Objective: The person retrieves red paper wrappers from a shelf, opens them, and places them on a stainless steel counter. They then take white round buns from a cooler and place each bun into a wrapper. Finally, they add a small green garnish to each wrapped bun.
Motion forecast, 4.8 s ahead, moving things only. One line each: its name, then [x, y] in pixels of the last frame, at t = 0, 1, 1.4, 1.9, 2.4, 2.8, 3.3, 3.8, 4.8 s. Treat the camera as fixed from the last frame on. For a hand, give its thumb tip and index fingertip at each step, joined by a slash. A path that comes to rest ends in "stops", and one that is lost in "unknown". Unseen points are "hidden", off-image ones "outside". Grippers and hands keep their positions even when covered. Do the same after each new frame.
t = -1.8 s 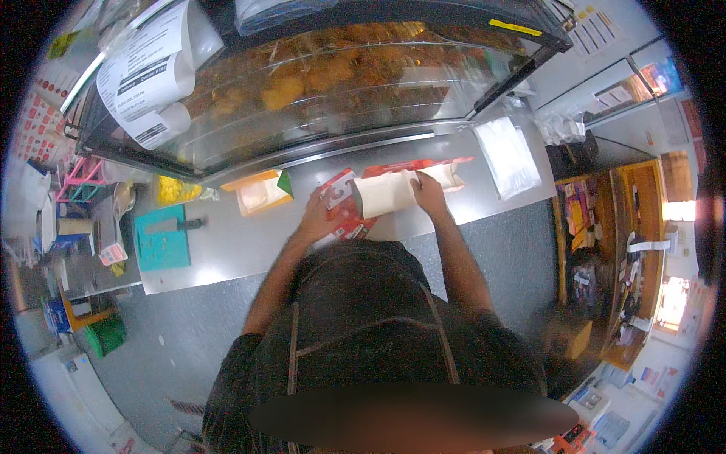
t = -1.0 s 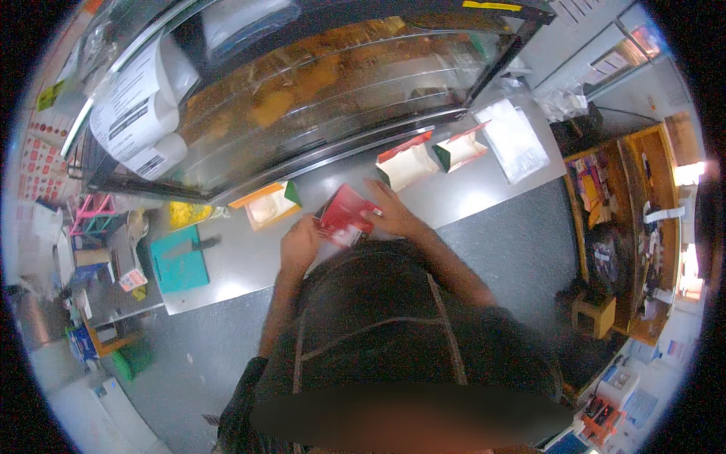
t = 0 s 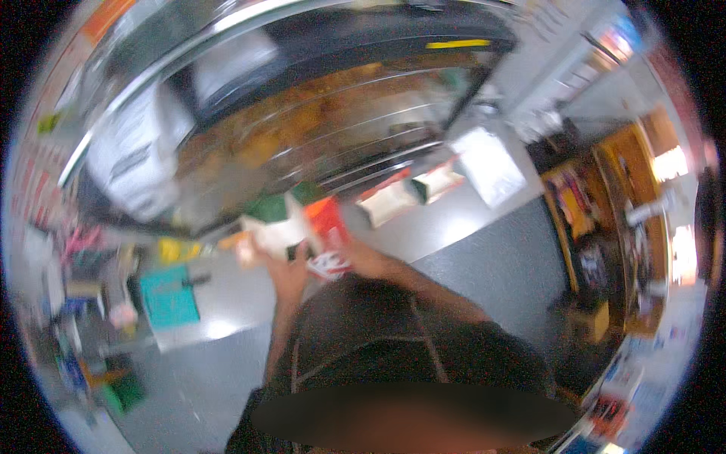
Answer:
red paper food box: [293, 225] [318, 255] [269, 296] [277, 313] [319, 274] [395, 254] [449, 212] [459, 198] [459, 198]
red paper food box: [329, 261] [329, 261] [329, 261] [329, 261] [329, 261] [329, 261] [329, 261] [334, 259] [344, 259]
left hand: [303, 244]/[256, 230] [300, 271]/[277, 251] [262, 313]/[244, 305] [266, 321]/[256, 315] [296, 294]/[285, 271] [358, 247]/[358, 235] [363, 268]/[341, 241] [355, 279]/[331, 254] [334, 279]/[331, 274]
right hand: [328, 246]/[320, 232] [327, 239]/[314, 222] [265, 276]/[249, 252] [269, 300]/[247, 276] [347, 268]/[347, 242] [429, 258]/[435, 239] [470, 208]/[476, 197] [427, 239]/[428, 223] [357, 255]/[359, 227]

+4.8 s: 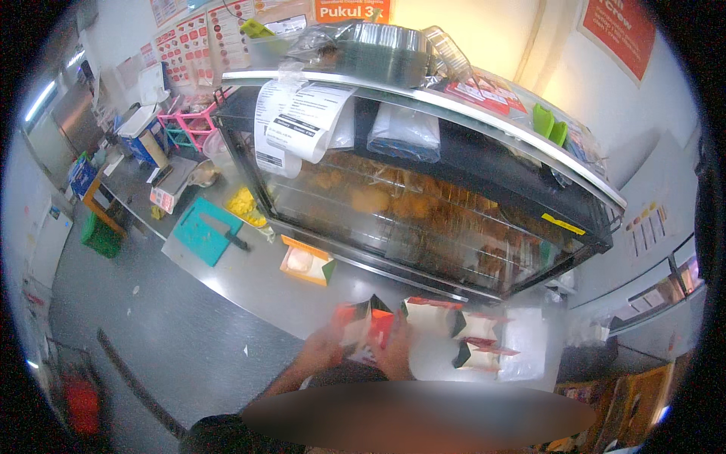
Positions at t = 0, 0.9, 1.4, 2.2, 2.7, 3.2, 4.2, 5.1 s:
red paper food box: [363, 327] [346, 313] [349, 310] [362, 321] [373, 333] [397, 358] [422, 352] [422, 352]
left hand: [340, 335]/[341, 330] [333, 299]/[320, 290] [329, 300]/[312, 271] [337, 294]/[340, 270] [355, 319]/[348, 308] [379, 336]/[378, 328] [277, 122]/[272, 118] [301, 188]/[298, 166]
right hand: [372, 334]/[392, 316] [356, 337]/[367, 298] [388, 310]/[392, 279] [384, 309]/[388, 281] [403, 331]/[389, 325] [415, 363]/[433, 345] [402, 258]/[403, 231] [353, 158]/[360, 134]

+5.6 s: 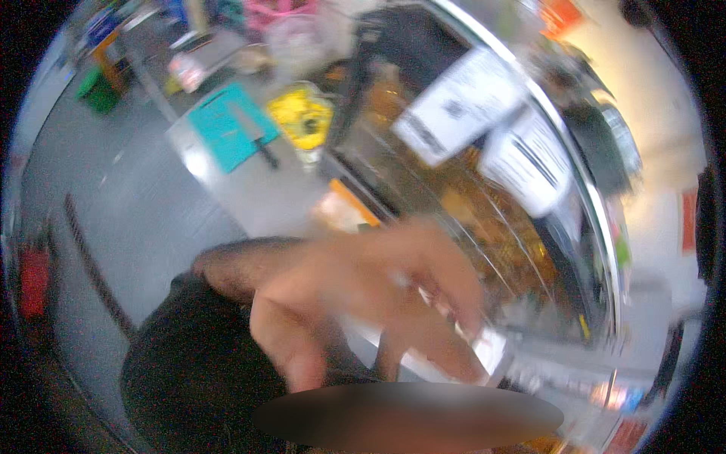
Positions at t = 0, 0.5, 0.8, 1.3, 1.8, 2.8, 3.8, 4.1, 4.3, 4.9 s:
white wrapped bun: hidden hidden hidden hidden hidden [194, 2] [185, 7] outside outside [139, 2]
left hand: [280, 382]/[419, 365] [61, 365]/[127, 375] [45, 290]/[70, 241] [51, 175]/[64, 143] [69, 75]/[85, 72] [115, 11]/[123, 24] outside/[146, 7] outside outside outside
right hand: [406, 299]/[410, 292] [312, 231]/[313, 220] [177, 192]/[177, 184] [138, 160]/[144, 152] [132, 70]/[138, 67] outside [177, 5]/[187, 8] outside outside [189, 23]/[194, 24]

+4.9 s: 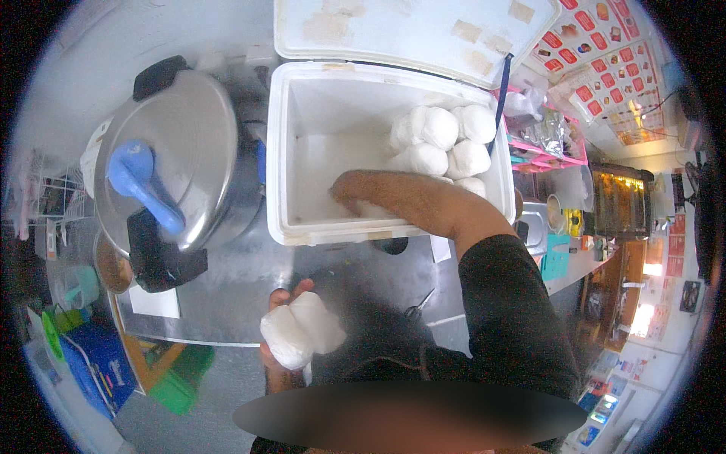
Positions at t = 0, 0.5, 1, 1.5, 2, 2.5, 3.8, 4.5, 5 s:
red paper food box: hidden hidden hidden hidden [605, 245] [605, 245] [605, 245] [592, 251] [617, 256]
white wrapped bun: [286, 337] [309, 353] [320, 388] [352, 386] [510, 356] [574, 341] [616, 284] [620, 265] [625, 265]
white wrapped bun: [318, 322] [342, 341] [347, 377] [374, 379] [507, 361] [568, 351] [613, 288] [616, 268] [620, 266]
white wrapped bun: [369, 209] [318, 287] [341, 325] [394, 346] [531, 341] [580, 346] [619, 276] [621, 256] [620, 251]
white wrapped bun: [438, 127] [438, 127] [442, 124] [461, 354] [527, 374] [559, 364] [605, 258] [594, 253] [600, 255]
left hand: [257, 348]/[280, 284] [281, 333]/[293, 267] [306, 371]/[319, 326] [346, 368]/[355, 317] [523, 348]/[521, 320] [583, 334]/[575, 330] [617, 280]/[616, 268] [622, 261]/[614, 253] [625, 264]/[618, 259]
right hand: [353, 210]/[340, 198] [309, 283]/[290, 257] [425, 136]/[426, 103] [455, 346]/[415, 328] [517, 380]/[514, 358] [553, 364]/[555, 354] [602, 259]/[609, 255] [588, 257]/[590, 249] [620, 253]/[613, 246]

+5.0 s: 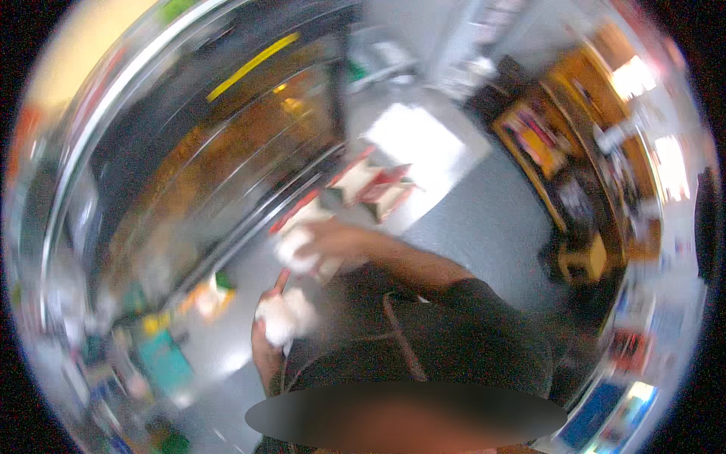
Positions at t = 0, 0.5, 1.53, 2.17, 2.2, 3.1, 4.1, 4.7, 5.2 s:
red paper food box: [388, 194] [388, 194] [388, 194] [388, 194] [388, 194] [388, 194] [378, 208] [380, 208] [374, 204]
white wrapped bun: [276, 319] [274, 333] [366, 162] [345, 170] [345, 171] [341, 180] stops
white wrapped bun: [298, 310] [291, 325] [305, 297] [295, 313] [295, 314] [387, 219] [380, 209] stops
white wrapped bun: [296, 249] [300, 226] [293, 229] stops
left hand: [260, 325]/[276, 296] [263, 347]/[269, 307] [318, 287]/[297, 259] [298, 300]/[283, 283] [299, 301]/[283, 283] [370, 239]/[357, 214] [361, 222]/[338, 213] [348, 227]/[343, 212] [371, 244]/[363, 239]
right hand: [300, 255]/[295, 238] [308, 238]/[297, 219] [367, 184]/[360, 158] [351, 173]/[343, 162] [350, 173]/[342, 162] [388, 231]/[381, 204] [395, 201]/[402, 192] [397, 195]/[395, 186] [400, 162]/[398, 155]

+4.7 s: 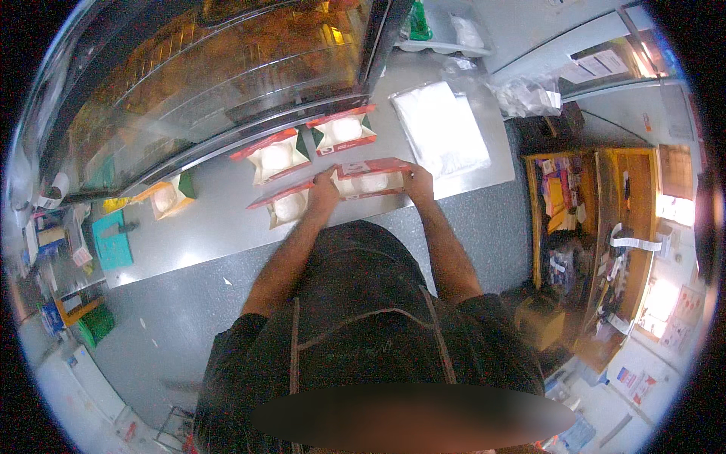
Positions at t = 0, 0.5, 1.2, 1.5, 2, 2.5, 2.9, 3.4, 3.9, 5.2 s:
red paper food box: [343, 129] [343, 129] [353, 133] [342, 133] [342, 133] [342, 133] [342, 133] [342, 133] [350, 136] [310, 145]
red paper food box: [371, 180] [362, 176] [362, 176] [362, 176] [362, 176] [362, 176] [362, 176] [362, 176] [362, 176] [342, 190]
left hand: [332, 182]/[334, 164] [342, 213]/[338, 203] [265, 168]/[260, 163] [256, 175]/[252, 166] [258, 178]/[252, 167] [269, 207]/[260, 198] [275, 216]/[266, 201] [268, 219]/[261, 215] [333, 151]/[327, 151] [295, 202]/[298, 185]
right hand: [396, 175]/[398, 165] [416, 143]/[418, 135] [384, 144]/[387, 129] [312, 161]/[320, 159] [306, 142]/[303, 135] [329, 210]/[338, 207] [329, 192]/[328, 174] [321, 209]/[325, 189] [367, 133]/[370, 125] [379, 140]/[378, 142]

